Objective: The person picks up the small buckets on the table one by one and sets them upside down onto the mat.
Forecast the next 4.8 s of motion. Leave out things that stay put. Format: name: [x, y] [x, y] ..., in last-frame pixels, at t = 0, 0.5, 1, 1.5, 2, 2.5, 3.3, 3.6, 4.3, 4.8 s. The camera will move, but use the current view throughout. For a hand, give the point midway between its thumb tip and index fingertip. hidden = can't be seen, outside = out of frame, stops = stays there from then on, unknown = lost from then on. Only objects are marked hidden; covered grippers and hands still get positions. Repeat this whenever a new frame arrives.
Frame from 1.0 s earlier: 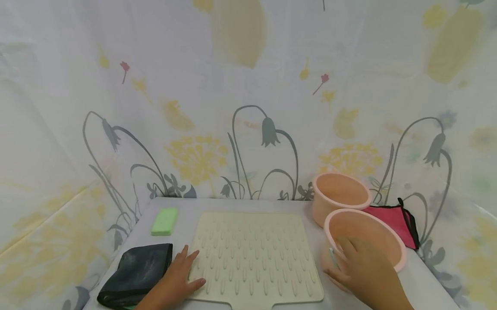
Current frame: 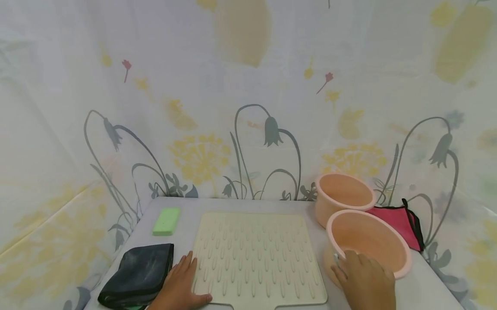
small pink plastic bucket with gray handle: [365, 251] [369, 253] [367, 251] [353, 244] [327, 234] [309, 230] [278, 234] [273, 234] [265, 241] [260, 244]
right hand: [340, 264] [346, 269] [349, 267] [340, 263] [330, 254] [321, 250] [300, 257] [297, 256] [290, 264] [284, 266]

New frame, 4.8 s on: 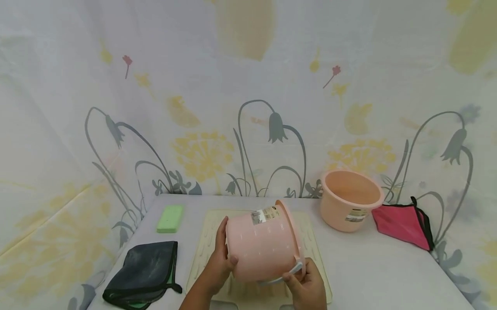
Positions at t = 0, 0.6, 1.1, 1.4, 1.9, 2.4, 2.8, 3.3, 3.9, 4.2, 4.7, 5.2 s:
small pink plastic bucket with gray handle: [264, 244] [260, 246] [254, 245] [247, 241] [233, 238] [220, 236] [209, 234] [197, 229] [179, 226] [179, 225] [189, 218] [209, 225]
left hand: [236, 228] [234, 231] [228, 230] [221, 229] [207, 229] [192, 229] [183, 227] [170, 222] [153, 218] [155, 215] [174, 202] [202, 206]
right hand: [288, 265] [285, 267] [285, 268] [287, 263] [304, 253] [312, 274] [316, 278] [314, 283] stops

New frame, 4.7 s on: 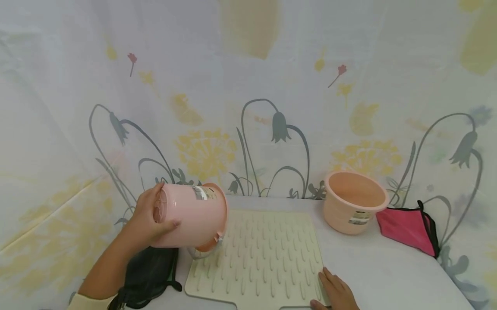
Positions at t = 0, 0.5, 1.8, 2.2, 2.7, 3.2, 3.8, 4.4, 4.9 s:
small pink plastic bucket with gray handle: [190, 216] [210, 224] [227, 230] stops
left hand: [176, 200] [203, 205] [241, 205] [245, 205] [246, 205] [237, 203] [214, 216] [204, 259] [207, 278]

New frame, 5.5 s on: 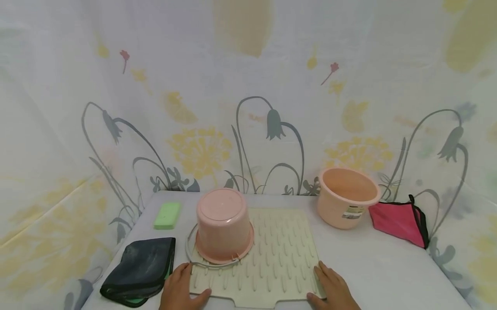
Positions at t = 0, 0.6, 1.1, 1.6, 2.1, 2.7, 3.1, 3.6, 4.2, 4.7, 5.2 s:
small pink plastic bucket with gray handle: [347, 198] [347, 198] [347, 198] [347, 198] [347, 198] [347, 198] [348, 198] [349, 198] [348, 199] [336, 200] [323, 205]
right hand: [311, 280] [313, 278] [325, 253] [323, 209] [326, 196] [331, 204] [333, 204] [337, 207] [339, 213] [335, 217] [332, 229]

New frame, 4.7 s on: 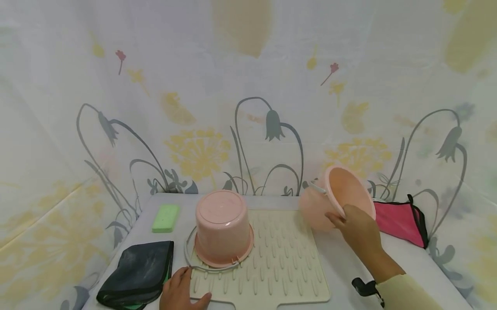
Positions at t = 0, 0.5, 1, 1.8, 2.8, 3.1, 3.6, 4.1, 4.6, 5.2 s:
small pink plastic bucket with gray handle: [336, 201] [324, 206] [321, 216] [316, 231] [300, 239] [298, 242] [291, 246] [284, 252] [282, 254] [279, 253]
left hand: [204, 279] [205, 279] [205, 279] [204, 279] [200, 259] [216, 252] [237, 244] [249, 238] [250, 243] [247, 246]
right hand: [335, 218] [334, 230] [338, 239] [333, 254] [319, 255] [317, 257] [311, 261] [307, 265] [303, 267] [302, 268]

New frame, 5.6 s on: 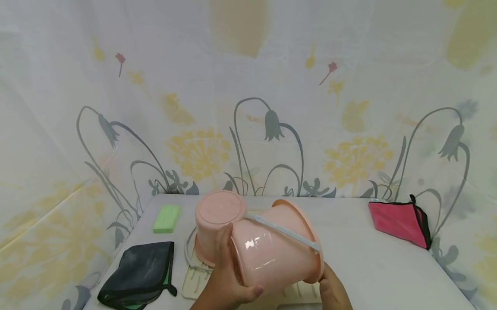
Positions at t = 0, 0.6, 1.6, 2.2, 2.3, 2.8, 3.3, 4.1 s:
small pink plastic bucket with gray handle: [276, 249] [274, 242] [281, 239] [284, 235] [285, 234] [286, 230] stops
left hand: [250, 249] [254, 246] [281, 233] [295, 215] [299, 212] [308, 202] [307, 199] unknown
right hand: [316, 264] [315, 280] [315, 287] stops

